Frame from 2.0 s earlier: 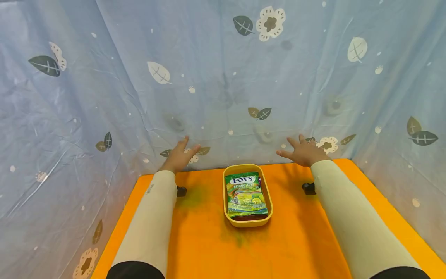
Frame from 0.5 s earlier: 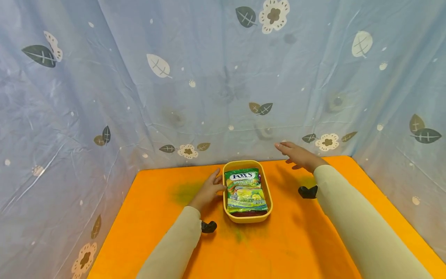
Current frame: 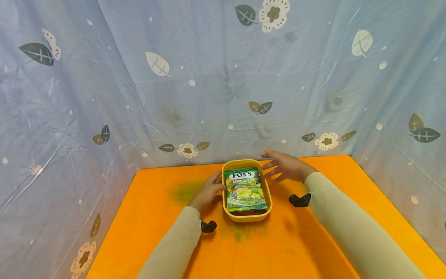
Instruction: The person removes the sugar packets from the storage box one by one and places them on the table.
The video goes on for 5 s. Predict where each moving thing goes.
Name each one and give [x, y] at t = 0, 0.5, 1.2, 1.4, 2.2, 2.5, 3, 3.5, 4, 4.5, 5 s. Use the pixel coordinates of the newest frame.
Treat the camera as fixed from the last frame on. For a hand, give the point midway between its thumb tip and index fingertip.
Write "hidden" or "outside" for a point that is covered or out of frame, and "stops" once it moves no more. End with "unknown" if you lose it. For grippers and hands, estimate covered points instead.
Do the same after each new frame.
green Fox's candy packet: [245, 190] [245, 190] [244, 189] [244, 190] [244, 187] [245, 187] [253, 178] [266, 171] [282, 168] [291, 174] [291, 182]
right hand: [264, 154] [255, 159] [253, 162] [249, 167] [247, 175] [248, 174] [257, 165] [272, 157] [290, 155] [298, 161] [298, 170]

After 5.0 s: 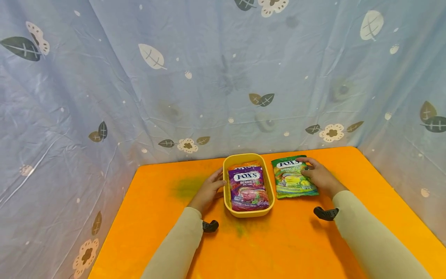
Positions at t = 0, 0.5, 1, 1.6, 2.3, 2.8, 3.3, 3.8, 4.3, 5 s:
right hand: [302, 164] [308, 166] [320, 166] [320, 162] [291, 159] [274, 160] [257, 167] [249, 170] [251, 170] [249, 174]

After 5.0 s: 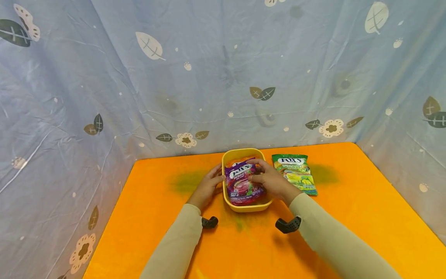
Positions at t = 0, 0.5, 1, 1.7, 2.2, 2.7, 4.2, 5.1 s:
purple Fox's berries candy packet: [245, 182] [243, 181] [244, 180] [247, 176] [248, 171] [260, 165] [288, 160] [314, 159]
right hand: [249, 169] [247, 171] [249, 173] [253, 167] [256, 163] [269, 156] [300, 150] [328, 148]

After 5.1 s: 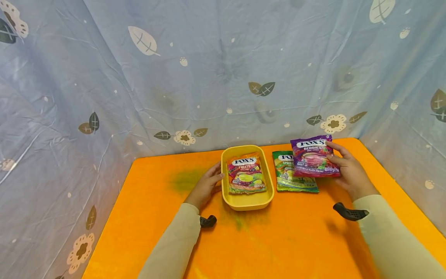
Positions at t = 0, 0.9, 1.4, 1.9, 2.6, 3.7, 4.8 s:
purple Fox's berries candy packet: [315, 157] [337, 165] [337, 170] [336, 174] stops
right hand: [330, 145] [354, 153] [351, 157] [357, 160] [362, 154] [309, 149] [268, 154]

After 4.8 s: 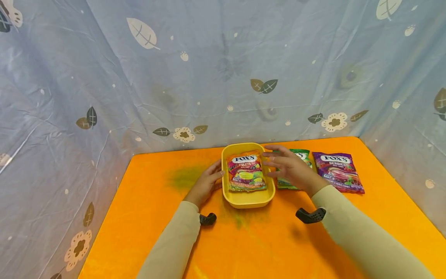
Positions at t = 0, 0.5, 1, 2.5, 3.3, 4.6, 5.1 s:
orange Fox's fruits candy packet: [247, 172] [247, 172] [246, 172] [243, 176] [243, 175] [243, 167] [251, 162]
right hand: [270, 152] [258, 157] [253, 159] [246, 165] [245, 166] [250, 158] [258, 153]

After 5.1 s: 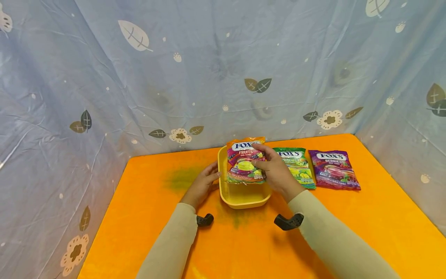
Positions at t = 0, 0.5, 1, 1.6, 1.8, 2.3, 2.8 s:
orange Fox's fruits candy packet: [247, 161] [256, 162] [273, 166] [291, 179] [295, 187] [302, 206] [302, 213]
right hand: [254, 153] [266, 153] [282, 156] [299, 168] [305, 175] [310, 195] [310, 201]

